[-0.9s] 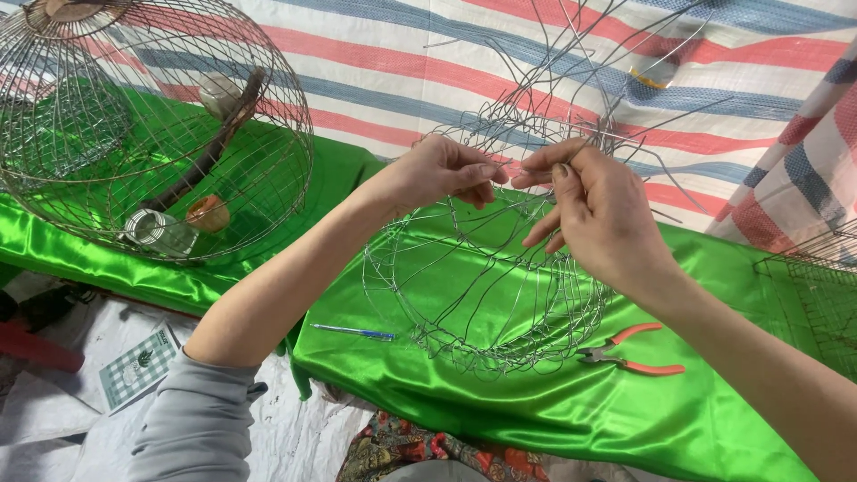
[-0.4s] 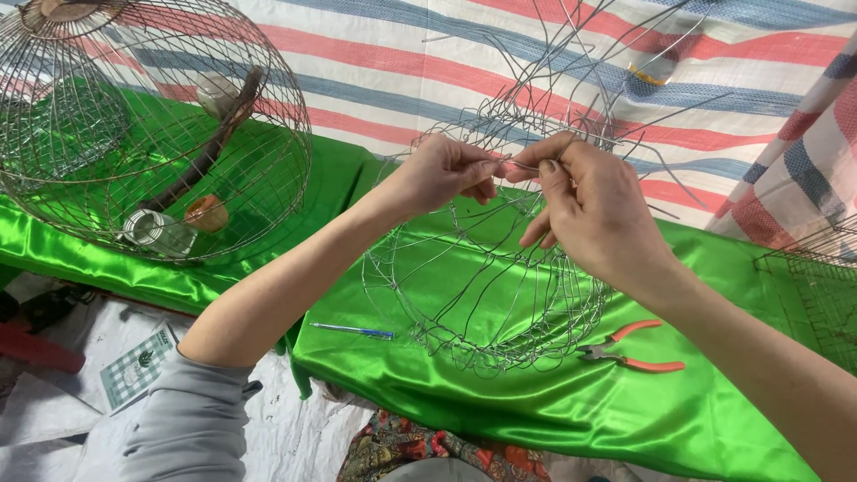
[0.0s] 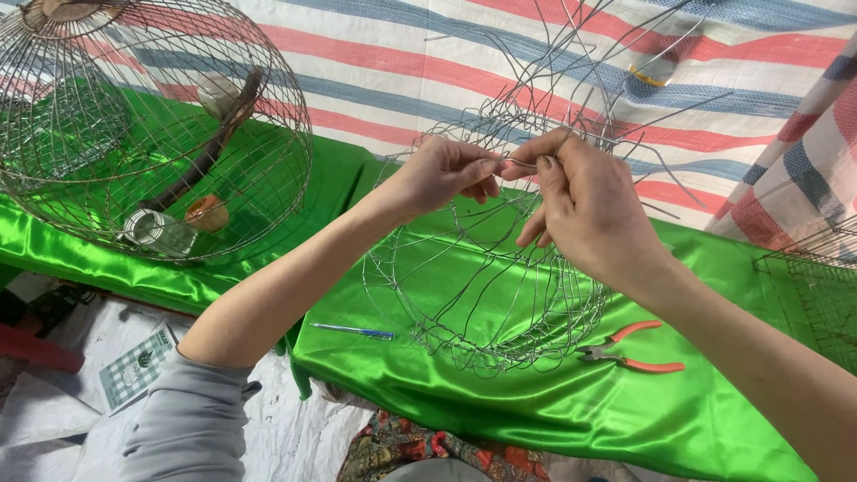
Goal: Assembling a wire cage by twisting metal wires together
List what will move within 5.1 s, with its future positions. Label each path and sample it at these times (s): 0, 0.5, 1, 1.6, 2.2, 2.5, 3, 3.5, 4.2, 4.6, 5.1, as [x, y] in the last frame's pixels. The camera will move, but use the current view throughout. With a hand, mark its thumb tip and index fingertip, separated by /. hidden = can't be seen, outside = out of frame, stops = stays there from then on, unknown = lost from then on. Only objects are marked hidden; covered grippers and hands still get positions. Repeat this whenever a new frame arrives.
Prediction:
short piece of metal wire: [512, 161] [511, 157] [515, 156] [516, 156] [517, 155] [512, 157] [519, 161] [512, 171] [508, 170] [503, 170] [497, 178]
left hand: [495, 166]/[509, 171] [490, 164]/[507, 169] [486, 160]/[503, 171] [497, 162]/[511, 173] [502, 166]/[518, 175] [503, 170]/[504, 199] [512, 171]/[524, 180] [499, 180]/[513, 193] [500, 182]/[509, 188] [504, 174]/[518, 186] [485, 186]/[499, 178]
right hand: [539, 158]/[520, 164] [537, 153]/[518, 162] [540, 151]/[521, 159] [539, 152]/[519, 165] [516, 155]/[497, 164] [513, 163]/[494, 163] [524, 165]/[507, 171] [501, 185]/[507, 199] [546, 245]/[522, 157] [600, 267]/[580, 243] [555, 268]/[553, 216]

